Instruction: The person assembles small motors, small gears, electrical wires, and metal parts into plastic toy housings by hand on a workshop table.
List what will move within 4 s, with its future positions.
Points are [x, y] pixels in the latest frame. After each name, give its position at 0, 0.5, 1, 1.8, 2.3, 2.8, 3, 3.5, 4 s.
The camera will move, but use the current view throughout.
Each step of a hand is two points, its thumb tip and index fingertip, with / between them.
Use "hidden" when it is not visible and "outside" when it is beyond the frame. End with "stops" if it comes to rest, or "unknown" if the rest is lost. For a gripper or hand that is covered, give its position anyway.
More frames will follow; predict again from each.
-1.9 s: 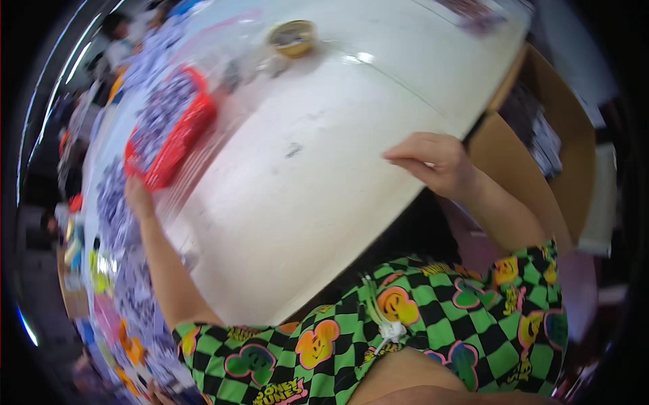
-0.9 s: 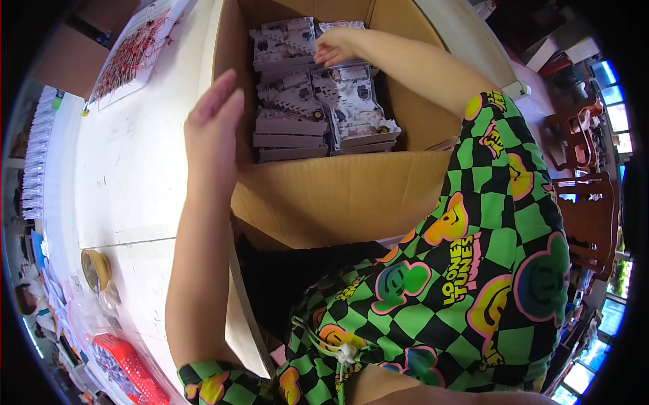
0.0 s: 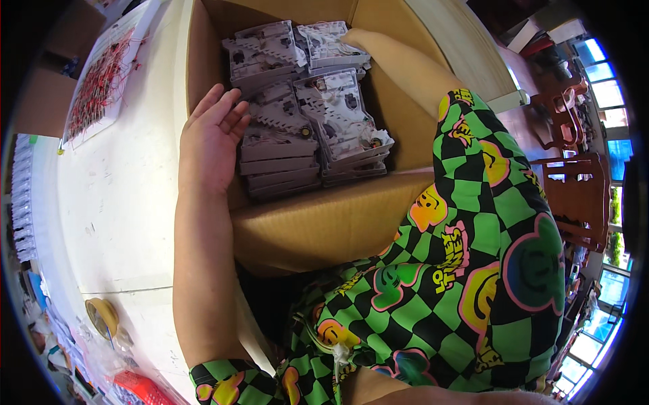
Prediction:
lavender toy housing with speaker and wires: [322, 35] [324, 46] [329, 28] [132, 289] stops
lavender toy housing half: [336, 54] [339, 71] [346, 51] [165, 305] stops
nested pair of lavender toy housings: [263, 52] [263, 52] [263, 52] [263, 52] [263, 52] [255, 81] [257, 77] [263, 68] [152, 317]
left hand: [224, 93]/[220, 89] [237, 119]/[236, 106] [241, 113]/[240, 100] [268, 293]/[282, 286] [256, 277]/[269, 262] [258, 274]/[272, 264] [262, 273]/[273, 260] [264, 269]/[272, 250] [297, 315]/[296, 308]
right hand: [336, 43]/[339, 45] [330, 64]/[331, 70] [339, 38]/[342, 42] [145, 282]/[153, 275] [217, 62]/[227, 60] [273, 63]/[280, 65] [275, 60]/[279, 63] [281, 52]/[281, 49] [148, 169]/[149, 171]

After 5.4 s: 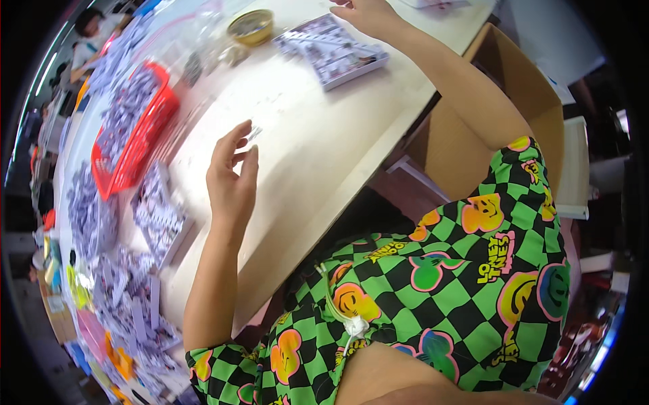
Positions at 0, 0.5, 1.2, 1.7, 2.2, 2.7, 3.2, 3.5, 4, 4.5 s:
lavender toy housing with speaker and wires: [309, 38] [300, 51] [321, 57] [306, 93] [259, 137] [262, 140] [265, 146] [265, 146] [270, 144] [264, 144]
lavender toy housing half: [343, 61] [352, 70] [389, 41] [397, 41] [412, 42] stops
small motor with blue cap: hidden hidden hidden hidden hidden hidden hidden hidden [246, 140] [227, 154]
left hand: [253, 151]/[248, 124] [329, 84]/[325, 71] [289, 71]/[284, 57] [290, 129]/[286, 114] [243, 159]/[238, 138] [250, 162]/[247, 139] [253, 164]/[252, 140] [253, 164]/[250, 139] [260, 157]/[233, 140] [239, 156]/[226, 144]
right hand: [331, 11]/[332, 4] [349, 57]/[356, 53] [403, 32]/[399, 33] [343, 68]/[349, 62] [246, 99]/[251, 94] [265, 128]/[261, 124] [263, 142]/[249, 136] [260, 138]/[258, 130] [247, 123]/[244, 124] [255, 147]/[238, 119]

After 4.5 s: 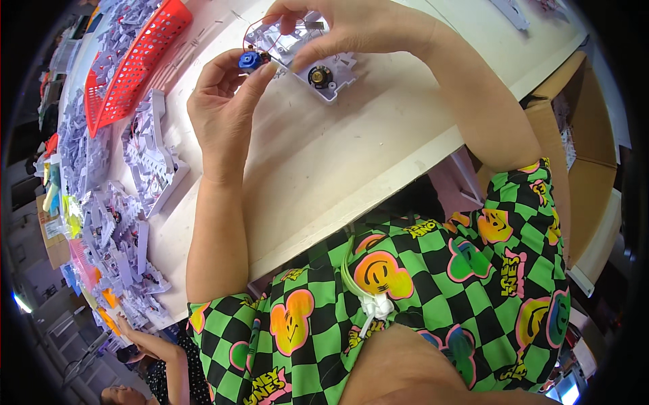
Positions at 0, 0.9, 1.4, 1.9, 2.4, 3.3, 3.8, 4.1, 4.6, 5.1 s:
lavender toy housing with speaker and wires: [307, 55] [323, 52] stops
small motor with blue cap: [250, 62] [224, 53] [220, 52] [217, 50] [230, 51] [259, 92] [293, 46] [287, 48] [265, 62] [264, 71]
small lavender plastic motor bracket: hidden hidden hidden hidden hidden hidden hidden [69, 174] [244, 134] [261, 114]
left hand: [267, 66]/[252, 49] [221, 61]/[217, 39] [218, 61]/[209, 38] [211, 52]/[211, 44] [222, 52]/[231, 56] [81, 146]/[77, 135] [90, 168]/[82, 171] [73, 169]/[65, 174] [246, 165]/[239, 137] [250, 146]/[247, 112]
right hand: [292, 57]/[273, 21] outside [296, 2]/[290, 7] [228, 19]/[220, 15] [235, 57]/[229, 43] [269, 95]/[260, 86] [301, 48]/[301, 38] [296, 50]/[295, 42] [278, 60]/[270, 52] [275, 67]/[271, 59]

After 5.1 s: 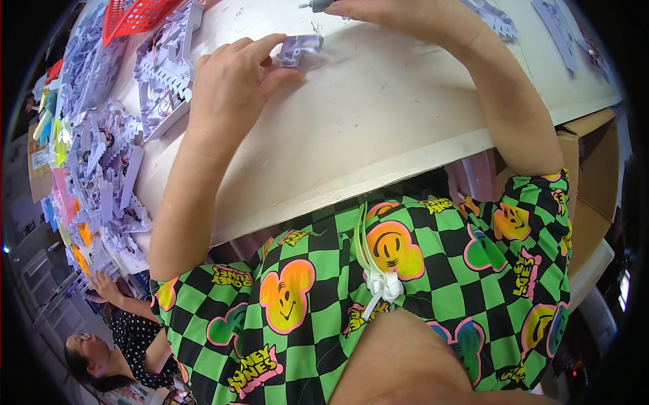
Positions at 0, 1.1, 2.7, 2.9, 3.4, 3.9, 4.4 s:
lavender toy housing with speaker and wires: [491, 16] [491, 16] [491, 16] [491, 16] outside outside [430, 19]
small motor with blue cap: [321, 5] [304, 32] [309, 36] [305, 33] [313, 18] [302, 5] [308, 21]
small lavender plastic motor bracket: [299, 50] [296, 47] [297, 53] [293, 48] [305, 31] [295, 23] [301, 32]
left hand: [278, 80]/[284, 44] [302, 66]/[295, 35] [296, 66]/[302, 34] [295, 59]/[300, 30] [302, 45]/[304, 15] [291, 33]/outside [306, 47]/[288, 1]
right hand: [336, 4]/outside [319, 36]/[321, 23] [350, 15]/[352, 18] [350, 4]/[352, 7] [421, 2]/outside [455, 26]/[441, 7] [325, 24]/[325, 12]

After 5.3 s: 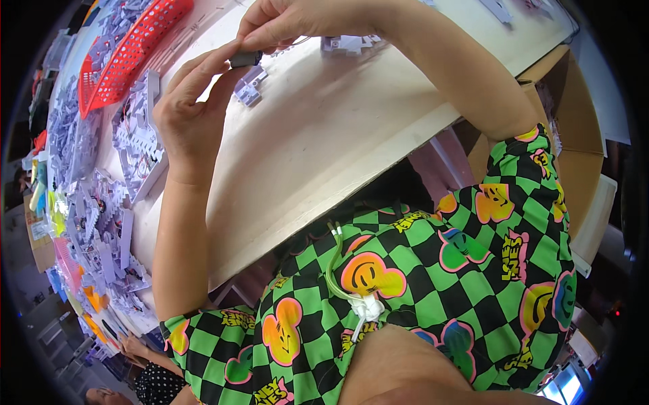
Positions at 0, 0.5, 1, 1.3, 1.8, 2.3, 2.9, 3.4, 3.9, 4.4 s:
small motor with blue cap: [245, 59] [215, 57] [219, 73] [222, 73] [229, 77] [236, 80] [230, 78] [224, 69] [224, 62] [239, 77]
small lavender plastic motor bracket: [249, 86] [249, 86] [249, 86] [249, 86] [249, 86] [249, 86] [249, 86] [249, 86] [249, 86] [237, 92]
left hand: [239, 72]/[234, 44] [206, 69]/[203, 55] [206, 78]/[206, 61] [210, 84]/[205, 64] [221, 86]/[193, 53] [225, 99]/[212, 68] [241, 90]/[186, 49] [219, 77]/[211, 55] [239, 92]/[218, 63] [258, 98]/[241, 73]
right hand: [244, 50]/[247, 57] [312, 18]/[308, 10] [323, 24]/[316, 23] [320, 23]/[316, 20] [321, 20]/[316, 19] [264, 15]/[268, 13] [230, 64]/[249, 63] [244, 46]/[250, 44] [247, 57]/[244, 47] [261, 75]/[258, 62]

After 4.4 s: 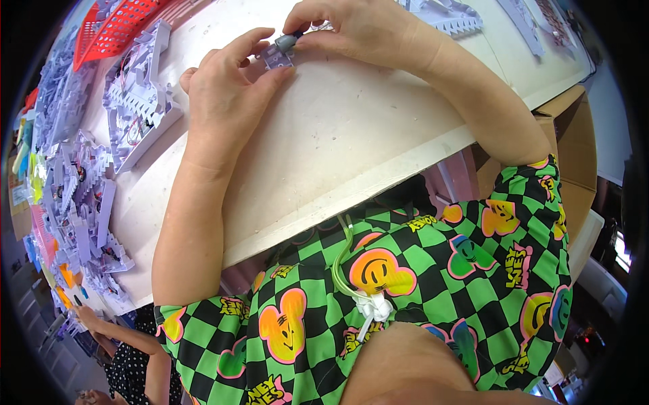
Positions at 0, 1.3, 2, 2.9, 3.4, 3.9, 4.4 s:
small motor with blue cap: [287, 42] [322, 59] [322, 59] [322, 59] [322, 59] [322, 59] hidden
small lavender plastic motor bracket: [276, 58] [307, 76] [307, 76] [307, 76] [307, 76] [307, 76] [296, 59]
left hand: [289, 70]/[276, 40] [170, 6]/[171, 0] [228, 9]/[230, 5] outside outside [216, 10]/[208, 9] [217, 7]/[215, 2]
right hand: [302, 46]/[299, 32] outside outside outside outside [298, 34]/[294, 32] [296, 43]/[298, 46]

